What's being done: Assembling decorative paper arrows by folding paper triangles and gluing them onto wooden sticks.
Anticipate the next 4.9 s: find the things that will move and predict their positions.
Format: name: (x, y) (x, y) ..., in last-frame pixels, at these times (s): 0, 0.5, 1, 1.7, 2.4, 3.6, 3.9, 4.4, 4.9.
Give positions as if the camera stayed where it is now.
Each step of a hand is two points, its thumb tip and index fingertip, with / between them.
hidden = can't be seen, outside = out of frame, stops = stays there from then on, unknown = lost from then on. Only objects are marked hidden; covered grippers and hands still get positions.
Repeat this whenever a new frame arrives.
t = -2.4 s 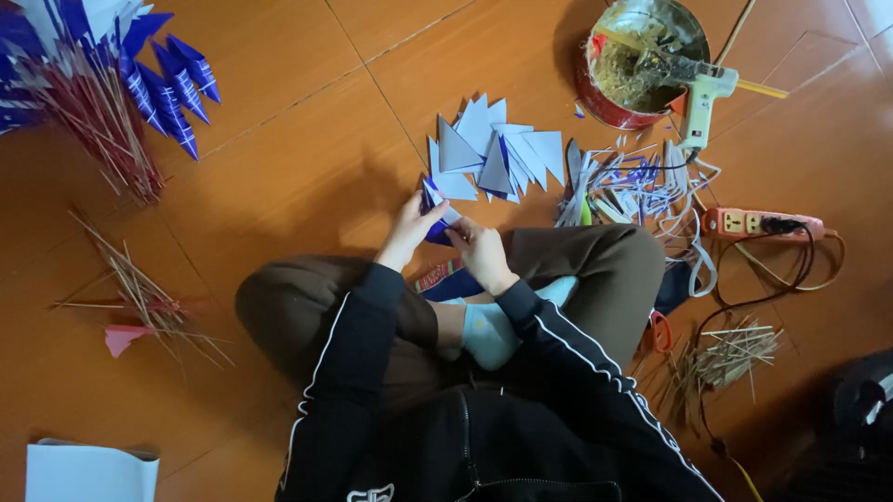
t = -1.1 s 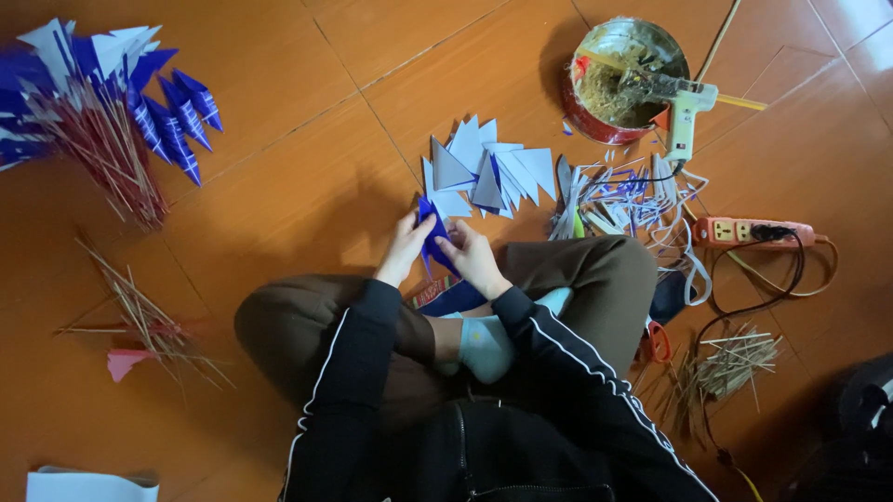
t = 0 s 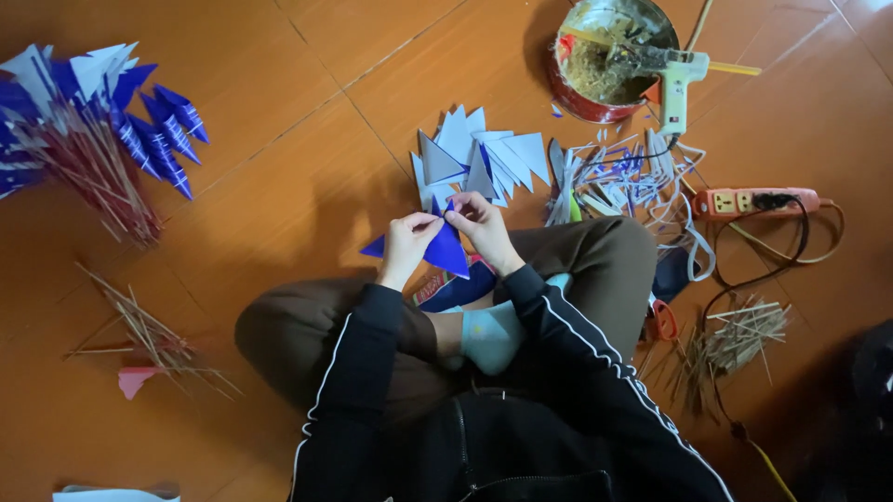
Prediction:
folded paper triangle, white outside: (444, 247) (443, 253) (463, 231) (438, 221) (434, 273) (441, 246) (444, 241) (436, 238) (447, 245)
folded blue paper triangle: (444, 247) (442, 253) (463, 230) (436, 221) (434, 274) (444, 241) (447, 236) (437, 238) (448, 245)
left hand: (442, 224)/(442, 221) (445, 232)/(446, 227) (445, 232)/(446, 227) (435, 225)/(438, 225) (441, 247)/(452, 254) (447, 236)/(451, 252) (448, 237)/(453, 254) (443, 232)/(443, 236) (444, 246)/(443, 239)
right hand: (441, 213)/(447, 208) (467, 194)/(463, 204) (479, 196)/(484, 206) (477, 217)/(474, 213) (459, 243)/(456, 251) (448, 214)/(453, 225) (455, 209)/(455, 218) (441, 219)/(448, 226) (453, 204)/(460, 215)

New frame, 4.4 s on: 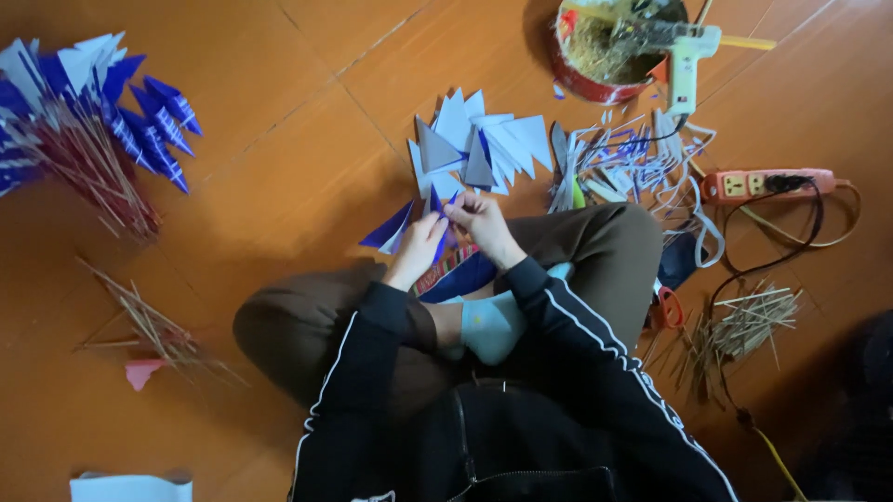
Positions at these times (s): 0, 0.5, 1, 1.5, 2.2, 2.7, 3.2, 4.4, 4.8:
folded paper triangle, white outside: (438, 227) (449, 234) (435, 226) (421, 202) (393, 187) (324, 182) stops
folded blue paper triangle: (440, 227) (451, 234) (437, 226) (426, 204) (442, 187) (361, 143) stops
folded paper triangle, white outside: (388, 230) (388, 230) (388, 230) (388, 230) (388, 230) (381, 244) (401, 226) (434, 203) (425, 199)
folded blue paper triangle: (388, 230) (388, 230) (388, 230) (388, 230) (388, 230) (381, 244) (401, 226) (434, 203) (425, 199)
blue and white paper triangle: hidden hidden hidden hidden hidden (362, 246) (386, 229) (426, 207) (414, 196)
left hand: (445, 221)/(445, 226) (446, 235)/(445, 228) (434, 217)/(431, 206) (422, 202)/(414, 194) (381, 198)/(378, 193) (351, 193)/(338, 186) (400, 247)/(402, 226) (425, 213)/(422, 203) (419, 208)/(415, 217)
right hand: (443, 208)/(450, 215) (454, 193)/(461, 204) (440, 204)/(444, 205) (432, 226)/(433, 197) (453, 189)/(459, 200) (391, 227)/(393, 211) (401, 247)/(402, 204) (460, 205)/(471, 208) (464, 196)/(466, 196)

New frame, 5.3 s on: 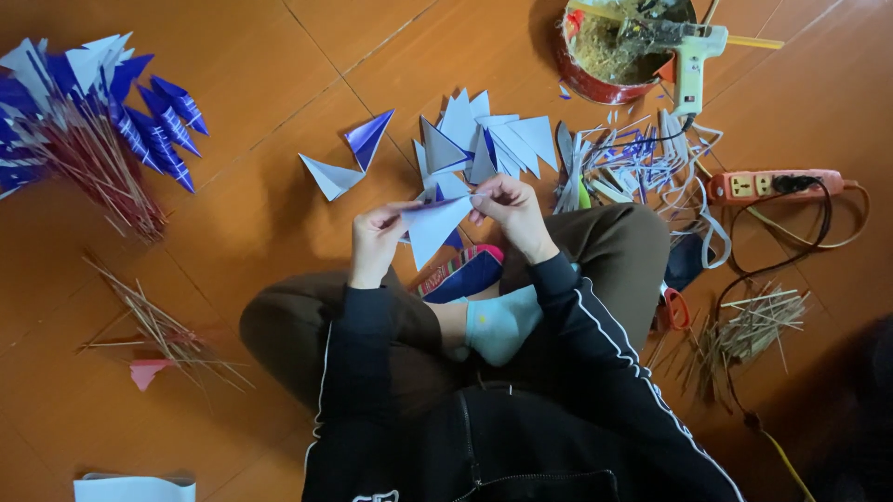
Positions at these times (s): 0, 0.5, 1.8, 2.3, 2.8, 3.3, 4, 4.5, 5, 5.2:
folded paper triangle, white outside: (433, 226) (441, 234) (443, 237) (441, 243) (438, 245) (451, 221) (435, 231) (434, 253) (439, 230) (444, 226)
folded blue paper triangle: (433, 226) (441, 234) (443, 237) (441, 243) (438, 245) (451, 221) (435, 231) (434, 253) (439, 230) (444, 226)
blue and white paper triangle: (414, 203) (402, 218) stops
left hand: (413, 211)/(419, 211) (410, 232)/(423, 227) (440, 215)/(444, 216) (445, 219)/(446, 217) (443, 217)/(446, 217) (429, 223)/(432, 217) (425, 229)/(437, 215) (452, 237)/(454, 246) (454, 223)/(456, 231) (455, 224)/(461, 228)
right hand: (474, 198)/(474, 196) (480, 201)/(477, 204) (456, 204)/(459, 205) (446, 208)/(451, 213) (442, 211)/(450, 216) (475, 183)/(478, 191) (473, 204)/(468, 200) (462, 220)/(457, 231) (454, 207)/(452, 209) (448, 203)/(452, 212)

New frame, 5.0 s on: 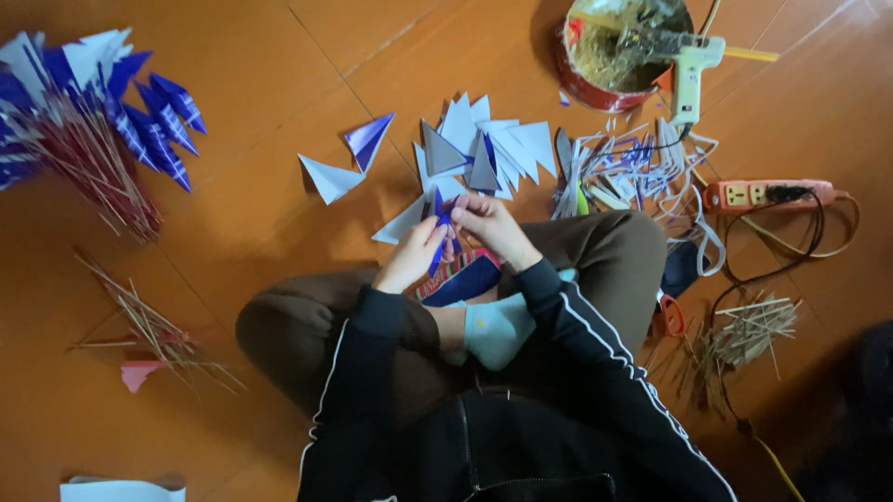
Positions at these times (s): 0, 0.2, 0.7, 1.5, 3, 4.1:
folded paper triangle, white outside: (441, 234) (444, 229) (445, 223) (444, 242) (418, 208) (346, 183)
folded blue paper triangle: (441, 234) (444, 229) (445, 224) (443, 242) (420, 211) (375, 143)
left hand: (452, 227)/(454, 236) (454, 228)/(459, 232) (449, 227)/(454, 246) (449, 230)/(448, 224) (414, 202)/(407, 193) (329, 189)/(323, 179)
right hand: (453, 211)/(450, 213) (446, 207)/(451, 216) (451, 203)/(459, 212) (443, 214)/(456, 226) (433, 227)/(427, 217) (395, 154)/(385, 126)

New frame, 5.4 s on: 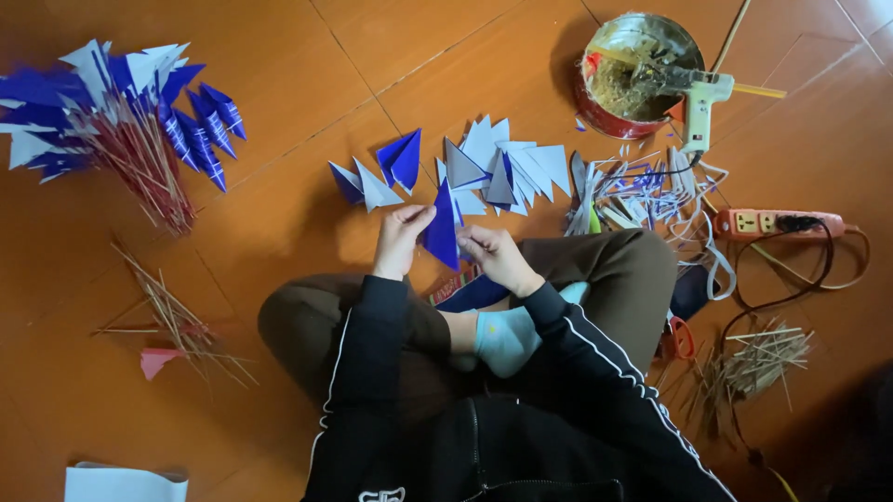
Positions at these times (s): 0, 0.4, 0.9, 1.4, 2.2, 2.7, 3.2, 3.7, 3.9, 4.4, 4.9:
blue and white paper triangle: (442, 227) (460, 244) (465, 246) (459, 246) (466, 228) (448, 206) (437, 202) (427, 208) (430, 208) (438, 211) (464, 224)
red-handled scissors: (678, 337) (678, 337) (678, 337) (678, 337) (678, 337) (666, 317) (544, 298) (488, 295) (492, 295) (496, 298) (504, 295)
left hand: (439, 209)/(441, 210) (456, 229)/(457, 229) (470, 225)/(470, 223) (463, 227)/(464, 224) (467, 233)/(463, 231) (448, 198)/(443, 197) (442, 200)/(441, 199) (437, 203)/(434, 216) (441, 201)/(438, 218) (446, 208)/(443, 218) (473, 220)/(470, 225)
right hand: (457, 240)/(450, 243) (472, 212)/(475, 201) (473, 211)/(477, 217) (484, 201)/(483, 200) (562, 187)/(559, 190) (649, 336)/(671, 297) (533, 324)/(525, 295) (461, 299)/(470, 283) (469, 292)/(476, 289) (474, 293)/(480, 295) (484, 282)/(480, 283)

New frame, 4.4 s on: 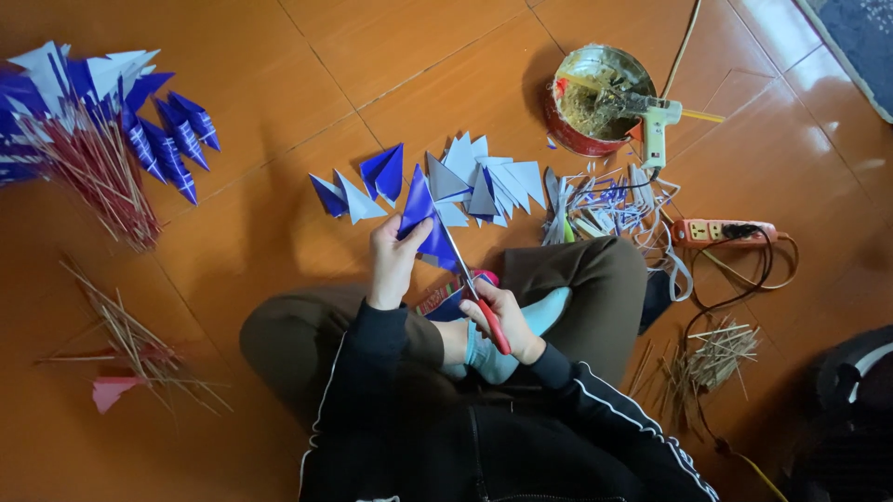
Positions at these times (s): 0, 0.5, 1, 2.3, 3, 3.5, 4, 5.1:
blue and white paper triangle: (426, 219) (449, 232) (465, 237) (462, 248) (447, 270) (446, 258) (455, 272) (454, 274)
red-handled scissors: (481, 303) (492, 297) (502, 299) (632, 362) hidden hidden (641, 389) (641, 389)
left hand: (433, 217)/(430, 227) (458, 228)/(454, 234) (461, 219)/(461, 229) (451, 222)/(454, 225) (446, 263)/(446, 262) (447, 258)/(446, 253) (452, 281)/(464, 265) (464, 270)/(467, 283)
right hand: (458, 300)/(464, 303) (469, 288)/(464, 290) (473, 290)/(474, 296) (621, 366)/(627, 360) (458, 252)/(462, 253) (471, 253)/(476, 253) (482, 251)/(482, 252) (457, 251)/(465, 262)

